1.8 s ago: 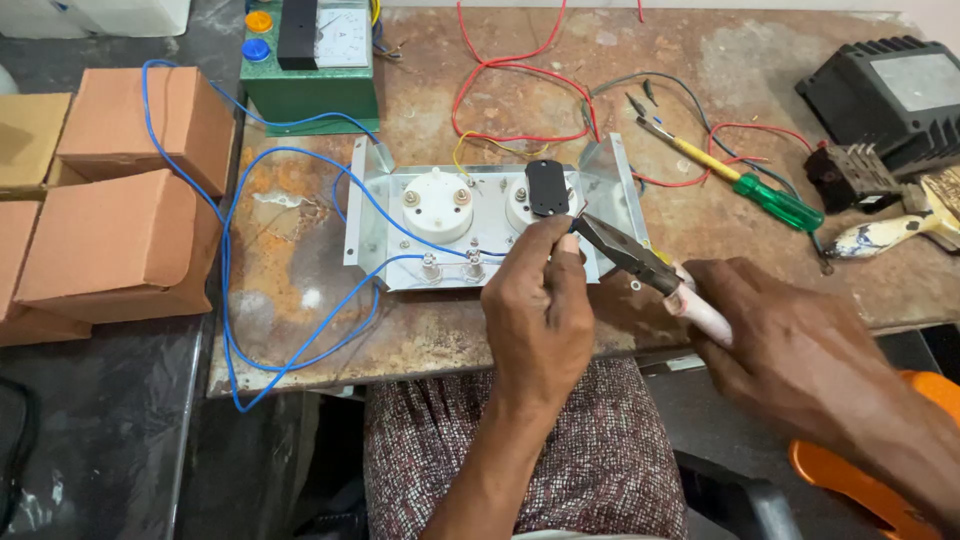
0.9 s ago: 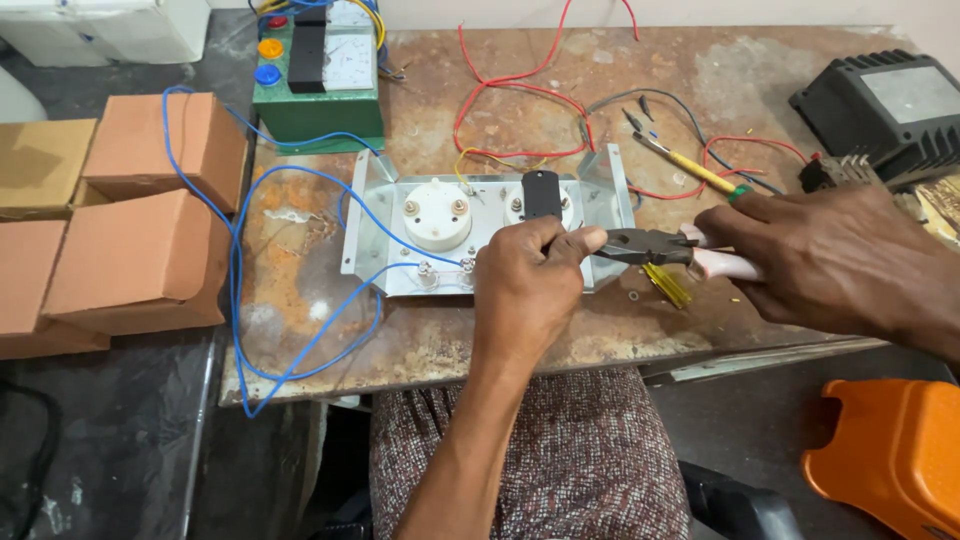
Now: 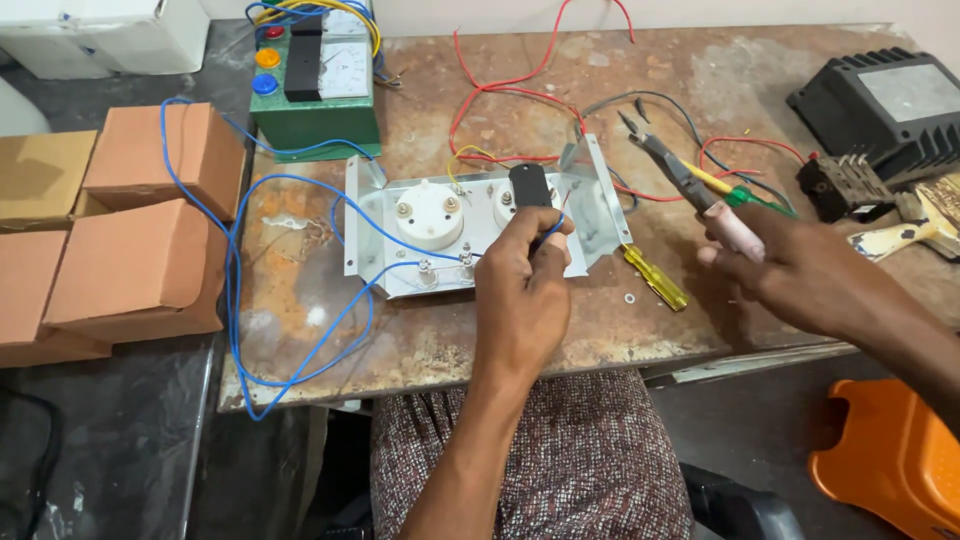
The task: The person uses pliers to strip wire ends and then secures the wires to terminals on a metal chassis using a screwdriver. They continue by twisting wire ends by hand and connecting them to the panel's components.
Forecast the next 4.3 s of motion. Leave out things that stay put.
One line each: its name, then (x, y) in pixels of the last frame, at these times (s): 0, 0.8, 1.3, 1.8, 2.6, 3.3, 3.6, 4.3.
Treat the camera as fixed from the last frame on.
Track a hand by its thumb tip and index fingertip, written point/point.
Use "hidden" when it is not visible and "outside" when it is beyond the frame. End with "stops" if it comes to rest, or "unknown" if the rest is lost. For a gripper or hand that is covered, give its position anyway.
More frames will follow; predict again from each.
pliers with pale pink handles: (711, 207) (677, 236) (713, 264) stops
blue wire with stripped end: (554, 226) (579, 236) (590, 246) (583, 237) (574, 252) (571, 256) (565, 246) (576, 244)
left hand: (556, 237)/(565, 225) (569, 247)/(582, 231) (579, 254)/(587, 244) (579, 243)/(580, 234) (554, 234)/(559, 243) (544, 237)/(547, 241) (547, 237)/(566, 244) (568, 245)/(574, 246)
right hand: (695, 253)/(727, 248) (680, 267)/(716, 238) (606, 235)/(608, 224) (597, 229)/(610, 222) (582, 257)/(595, 254) (578, 256)/(599, 258) (596, 241)/(611, 244) (588, 259)/(594, 240)

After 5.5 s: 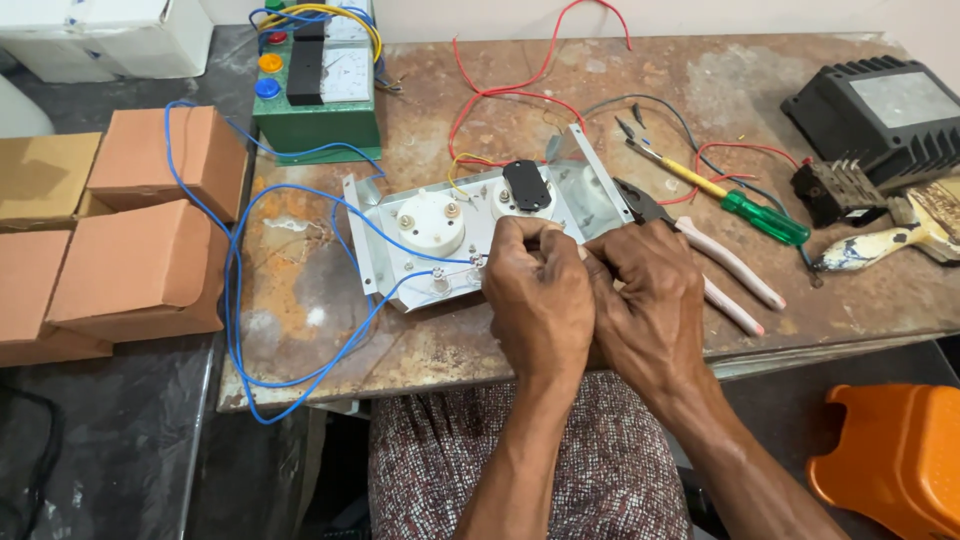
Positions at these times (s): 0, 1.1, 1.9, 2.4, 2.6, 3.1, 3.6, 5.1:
pliers with pale pink handles: (690, 245) (676, 231) (683, 266) (622, 301) (614, 300) (614, 298) (626, 303) (715, 210)
blue wire with stripped end: (578, 249) (567, 239) (565, 259) (551, 261) (549, 265) (549, 272) (560, 270) (573, 264)
metal chassis with two white meters: (483, 225) (483, 225) (483, 225) (483, 225) (483, 225) (483, 225) (483, 225) (506, 219)
left hand: (556, 233)/(555, 239) (562, 249)/(576, 233) (556, 258)/(567, 251) (542, 262)/(550, 253) (543, 263)/(553, 247) (541, 266)/(549, 259) (553, 271)/(556, 277) (566, 264)/(573, 262)
right hand: (586, 262)/(599, 260) (681, 267)/(716, 227) (684, 339)/(668, 311) (647, 369)/(638, 303) (638, 364)/(643, 291) (643, 346)/(654, 292) (626, 348)/(621, 326) (724, 237)/(711, 250)

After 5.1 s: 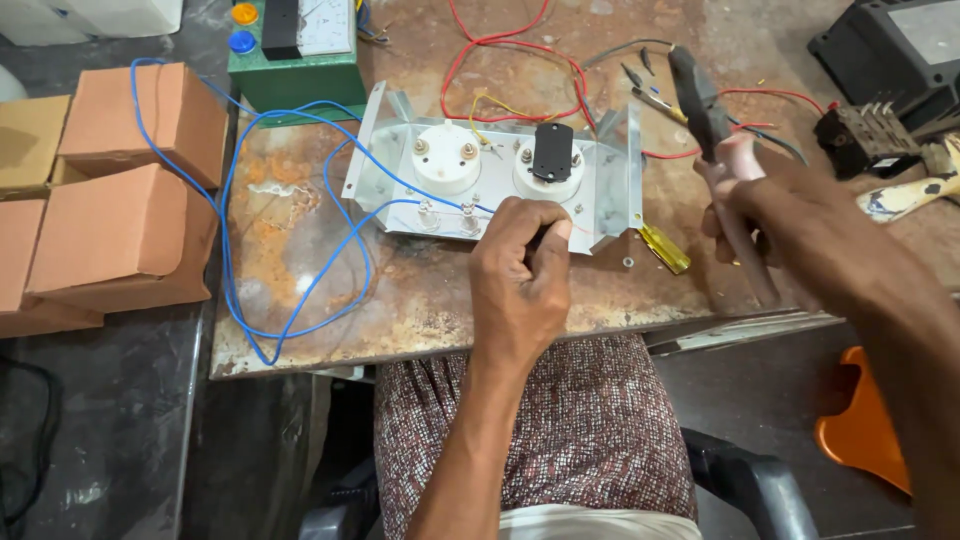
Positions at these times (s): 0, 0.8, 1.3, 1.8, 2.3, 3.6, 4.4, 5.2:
pliers with pale pink handles: (723, 159) (666, 179) (666, 198) stops
small yellow screwdriver: (660, 246) (660, 246) hidden hidden hidden (618, 219) (560, 240) (546, 240)
blue wire with stripped end: (569, 224) (592, 205) (588, 210) (572, 214) (569, 211) (561, 223) (563, 246) (555, 245)
left hand: (561, 224)/(569, 221) (582, 211)/(583, 194) (574, 208)/(577, 202) (561, 216)/(563, 208) (556, 214)/(561, 207) (548, 223)/(562, 223) (560, 246)/(562, 232) (555, 246)/(554, 237)
right hand: (732, 190)/(718, 205) (652, 211)/(682, 151) (617, 232)/(617, 201) (582, 189)/(621, 220) (592, 205)/(606, 194) (637, 247)/(618, 213) (580, 245)/(587, 240) (560, 238)/(581, 230)

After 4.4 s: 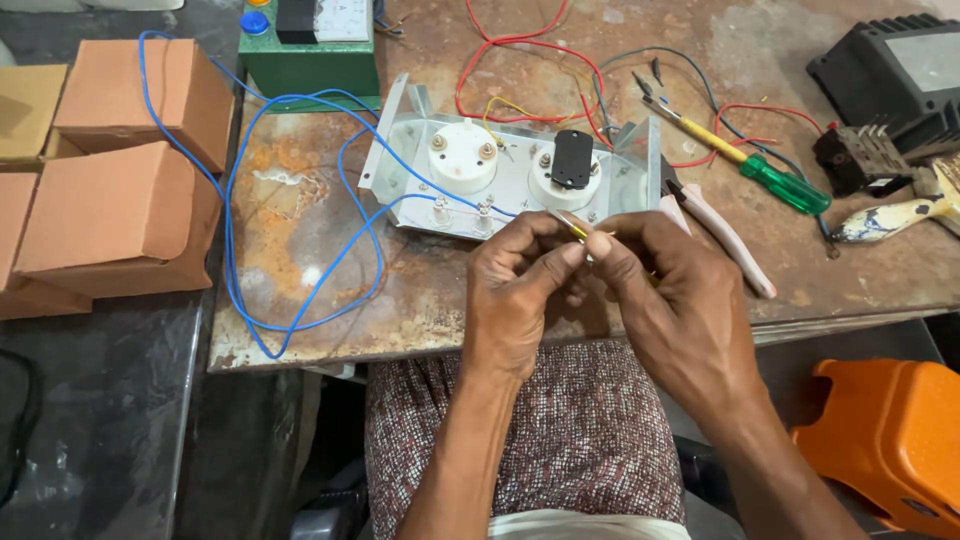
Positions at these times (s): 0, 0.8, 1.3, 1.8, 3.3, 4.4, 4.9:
small yellow screwdriver: (588, 240) (583, 238) (577, 237) (603, 250) (602, 257) (596, 264) (589, 253)
blue wire with stripped end: (582, 247) (574, 246) (576, 249) (578, 248) (574, 229) (588, 249) (573, 229)
left hand: (579, 247)/(582, 234) (574, 247)/(573, 238) (576, 250)/(573, 243) (577, 252)/(582, 243) (583, 255)/(591, 246) (580, 242)/(582, 242) (568, 225)/(573, 233)
right hand: (601, 246)/(606, 243) (584, 238)/(605, 232) (586, 244)/(590, 228) (593, 246)/(604, 228) (614, 285)/(606, 248) (591, 284)/(603, 243) (594, 287)/(605, 231)

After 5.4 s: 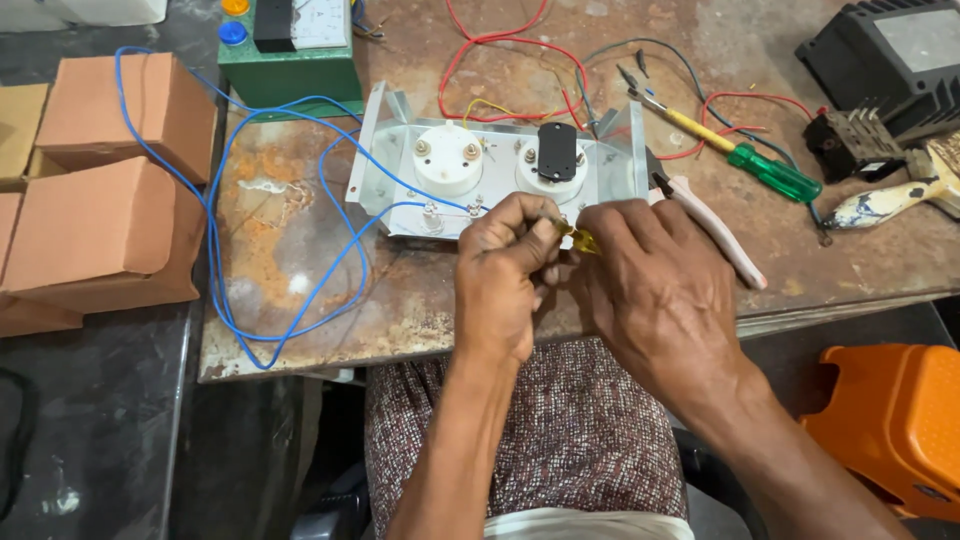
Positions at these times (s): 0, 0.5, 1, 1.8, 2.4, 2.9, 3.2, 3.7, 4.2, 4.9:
small yellow screwdriver: (581, 237) (593, 227) (592, 235) (597, 228) (604, 233) (603, 259) (597, 236) (600, 265) (600, 259) (717, 180)
blue wire with stripped end: (559, 226) (561, 219) (570, 221) (576, 231) (576, 214) (576, 208) (569, 209) (575, 207) (572, 203) (588, 212)
left hand: (553, 225)/(560, 224) (558, 227)/(555, 205) (562, 218)/(565, 204) (577, 233)/(585, 234) (573, 211)/(572, 224) (572, 204)/(577, 204) (564, 205)/(571, 210) (570, 206)/(577, 211) (571, 203)/(575, 206) (578, 221)/(591, 206)
right hand: (583, 272)/(586, 226) (587, 251)/(600, 214) (583, 255)/(594, 216) (599, 252)/(601, 217) (593, 250)/(609, 217) (598, 247)/(577, 245) (593, 254)/(604, 226) (609, 249)/(579, 256) (606, 251)/(579, 248) (720, 199)/(735, 176)

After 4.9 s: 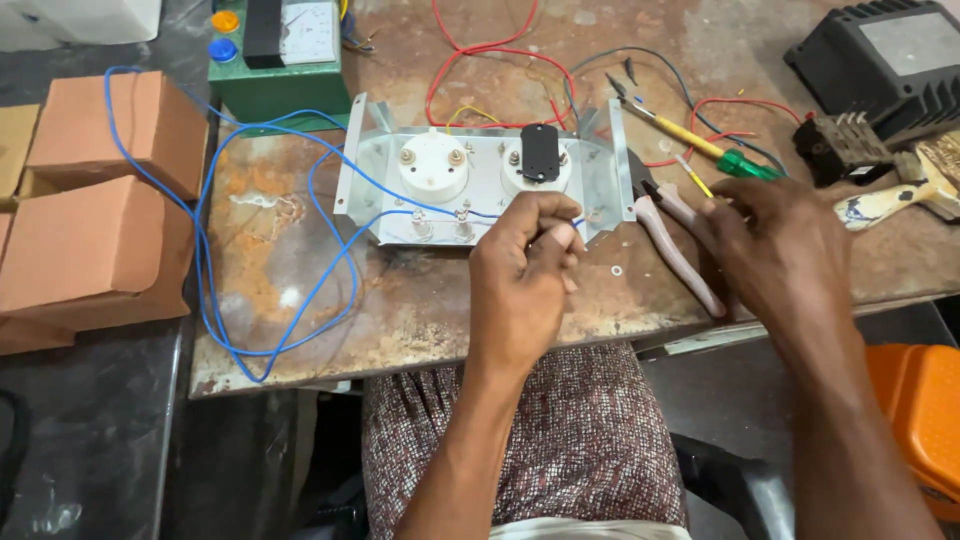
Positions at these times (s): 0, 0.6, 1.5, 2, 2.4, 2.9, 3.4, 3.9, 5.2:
pliers with pale pink handles: (662, 213) (667, 209) (694, 320) (658, 330) (646, 321) (657, 323) (687, 257) (667, 219) (675, 244)
blue wire with stripped end: (578, 224) (585, 253) (582, 254) (580, 239) (577, 241) (579, 238) (582, 214) (587, 178) (562, 156)
left hand: (568, 232)/(581, 217) (573, 261)/(586, 246) (569, 266)/(579, 250) (572, 252)/(578, 232) (572, 254)/(576, 242) (573, 254)/(575, 239) (568, 251)/(577, 205) (571, 211)/(579, 194) (587, 203)/(572, 183)
right hand: (710, 207)/(725, 184) (660, 264)/(708, 210) (691, 407)/(642, 341) (665, 403)/(661, 347) (639, 375)/(662, 333) (655, 381)/(660, 346) (681, 302)/(721, 253) (662, 265)/(692, 206) (574, 157)/(571, 141)

